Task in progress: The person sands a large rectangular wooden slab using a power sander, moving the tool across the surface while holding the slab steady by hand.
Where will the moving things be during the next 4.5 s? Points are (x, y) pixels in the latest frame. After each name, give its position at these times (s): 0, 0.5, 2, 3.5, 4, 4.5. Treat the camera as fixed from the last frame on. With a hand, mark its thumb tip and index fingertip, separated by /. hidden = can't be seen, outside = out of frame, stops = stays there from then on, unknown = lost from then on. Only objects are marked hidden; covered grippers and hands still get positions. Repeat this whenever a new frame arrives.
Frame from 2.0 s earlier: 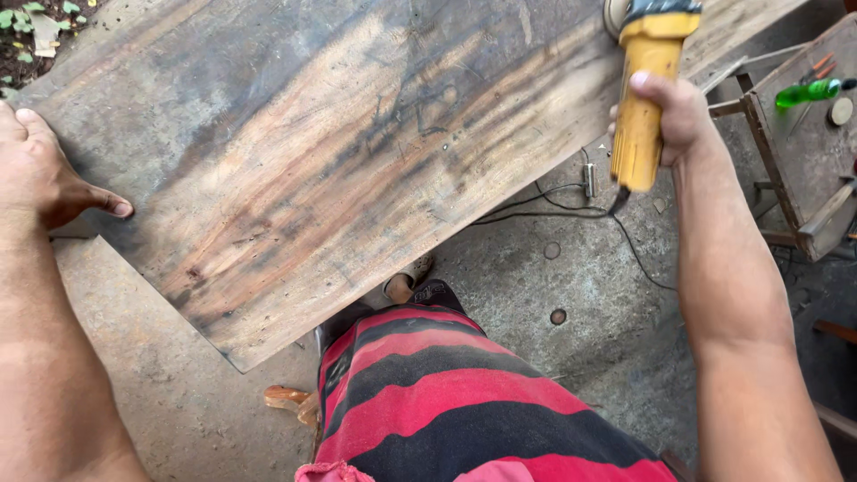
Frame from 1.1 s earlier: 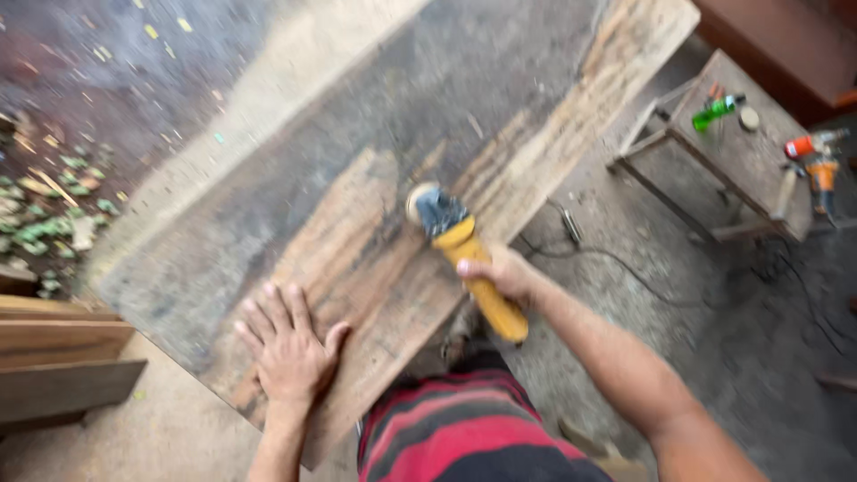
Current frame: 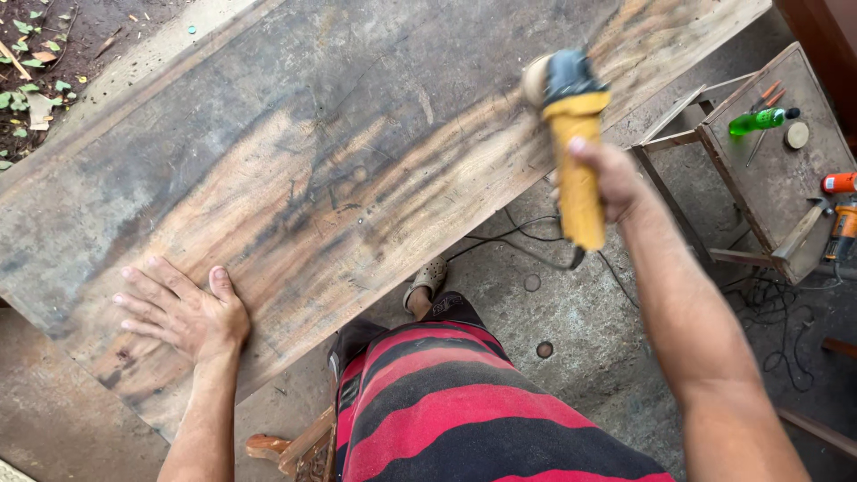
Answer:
yellow angle grinder sander: (574, 145) (554, 165) (498, 200) hidden hidden hidden
left hand: (219, 267)/(149, 255) (224, 259)/(155, 257) (491, 320)/(505, 296) (334, 284)/(300, 259) (299, 302)/(270, 282) (278, 311)/(215, 302)
right hand: (564, 150)/(559, 149) (544, 171)/(540, 176) (503, 216)/(478, 207) (477, 173)/(458, 182) unknown

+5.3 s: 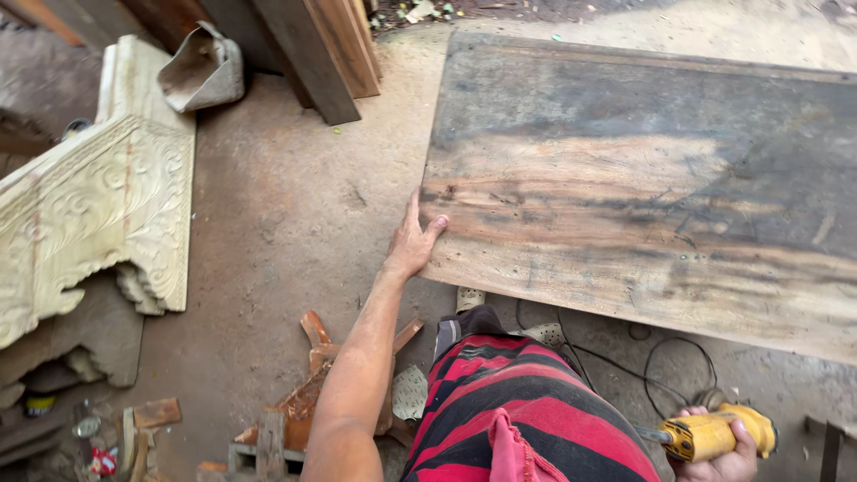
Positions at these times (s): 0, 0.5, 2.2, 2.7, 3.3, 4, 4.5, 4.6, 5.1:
yellow angle grinder sander: (716, 434) (694, 451) outside outside outside outside outside outside outside
right hand: (741, 416)/(707, 401) (717, 438)/(691, 420) outside outside outside outside outside outside outside

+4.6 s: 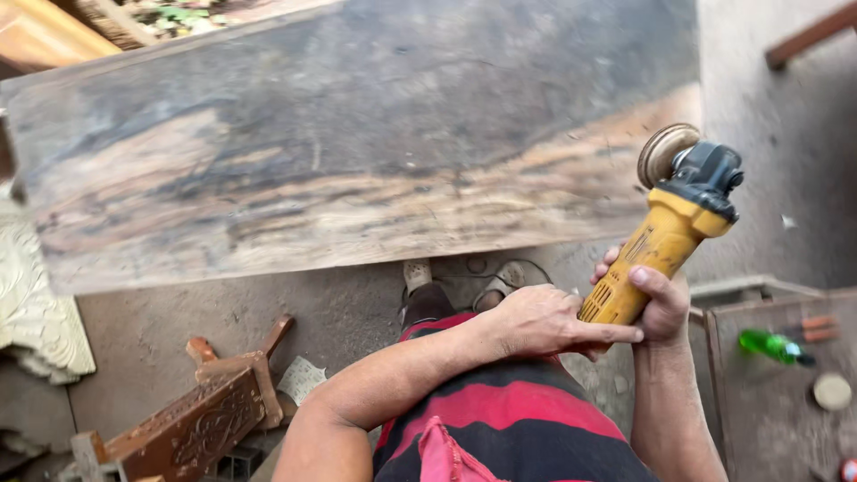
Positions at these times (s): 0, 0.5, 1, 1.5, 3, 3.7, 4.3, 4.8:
yellow angle grinder sander: (663, 236) (514, 199) (405, 214) (532, 197) (672, 217) (601, 247) (688, 229) (677, 215)
left hand: (592, 361)/(638, 339) (411, 225)/(397, 174) (351, 214)/(314, 172) (358, 217)/(321, 178) (359, 214)/(325, 177) (356, 216)/(323, 181) stops
right hand: (641, 271)/(625, 240) (494, 227)/(497, 210) (389, 234)/(402, 224) (512, 204)/(523, 211) (666, 212)/(652, 228) (601, 249)/(591, 259) (683, 222)/(671, 234) (669, 212)/(659, 222)

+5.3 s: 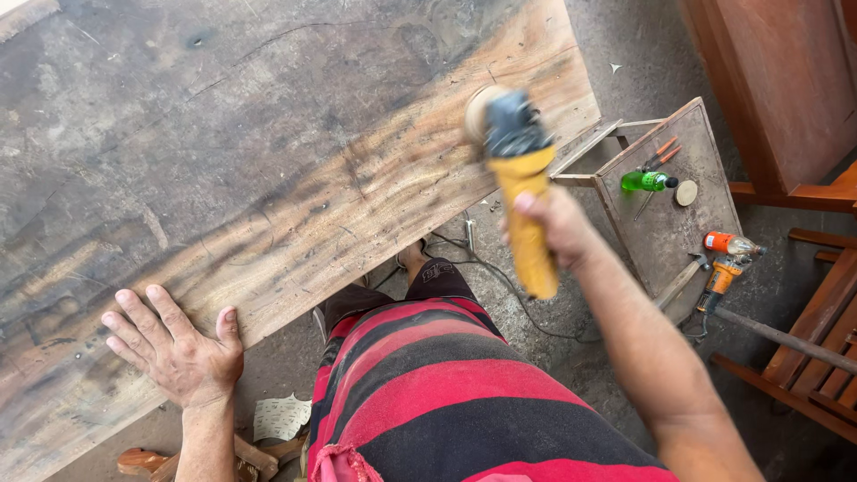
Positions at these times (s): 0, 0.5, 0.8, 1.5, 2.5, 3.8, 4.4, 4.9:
yellow angle grinder sander: (522, 187) (586, 163) (552, 203) (267, 340) (429, 183) (405, 186) (483, 90) (230, 287)
left hand: (227, 310)/(148, 286) (226, 311)/(147, 289) (188, 294)/(108, 292) (137, 407)/(67, 349) (165, 397)/(93, 348) unknown
right hand: (523, 195)/(510, 191) (585, 167)/(566, 171) (556, 206)/(533, 201) (260, 363)/(276, 348) (416, 190)/(422, 188) (387, 200)/(390, 196) (470, 83)/(469, 79) (203, 319)/(222, 284)

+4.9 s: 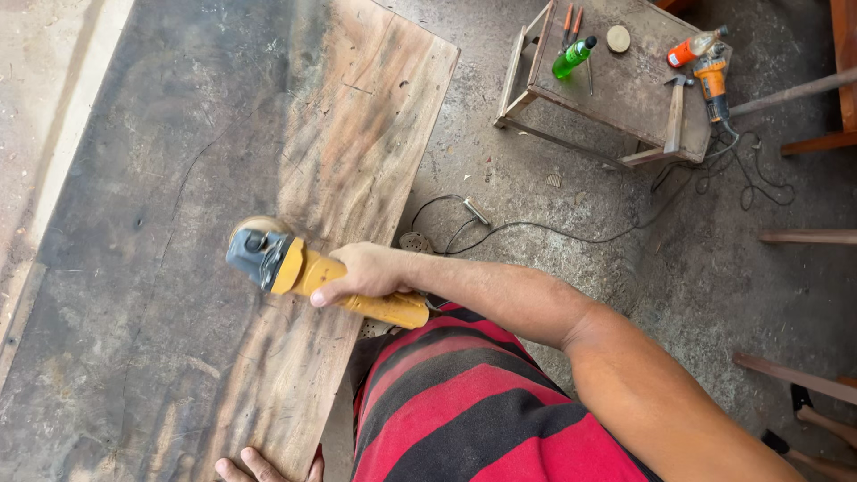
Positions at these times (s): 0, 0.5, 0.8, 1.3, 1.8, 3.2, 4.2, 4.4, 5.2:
yellow angle grinder sander: (321, 277) (340, 187) (372, 92) outside (340, 95) (224, 386) (260, 188) (264, 193) (232, 346)
left hand: (315, 448)/(242, 445) (322, 449)/(249, 447) (332, 435)/(264, 431) (328, 426)/(253, 423) (89, 257)/(4, 269) (217, 408)/(266, 365) (236, 191)/(305, 197) (243, 197)/(308, 213) (214, 363)/(264, 319)
right hand: (317, 300)/(316, 287) (330, 206)/(331, 207) (363, 103)/(373, 111) outside (336, 100)/(341, 109) (238, 411)/(237, 392) (271, 204)/(272, 198) (270, 213)/(273, 211) (247, 364)/(243, 344)

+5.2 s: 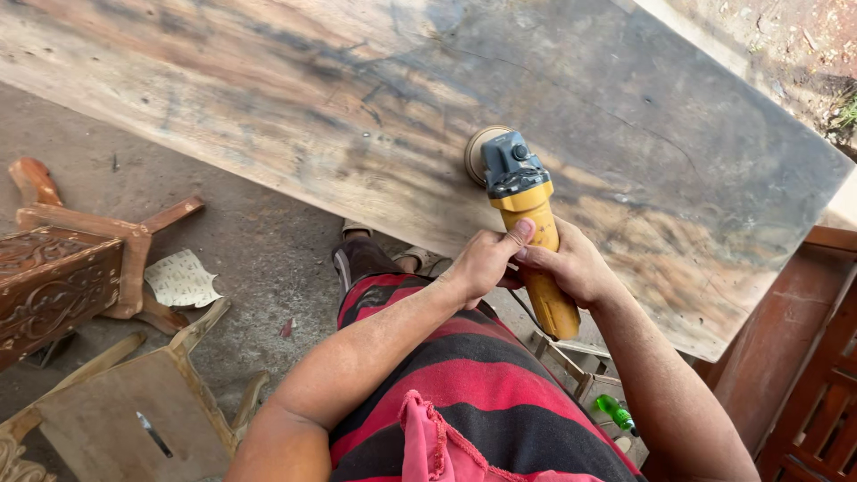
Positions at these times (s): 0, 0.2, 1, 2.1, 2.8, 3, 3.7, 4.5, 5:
yellow angle grinder sander: (526, 228) (576, 240) (500, 202) (593, 248) (699, 280) (607, 244) (514, 201) (646, 259) (442, 156)
left hand: (526, 221)/(539, 249) (576, 230)/(578, 265) (371, 27)/(366, 14) outside outside outside outside outside outside
right hand: (521, 251)/(517, 230) (568, 259)/(561, 240) (489, 211)/(487, 206) (582, 239)/(578, 245) (701, 268)/(671, 270) (607, 241)/(593, 241) (498, 192)/(499, 206) (649, 250)/(625, 250) (420, 158)/(428, 158)

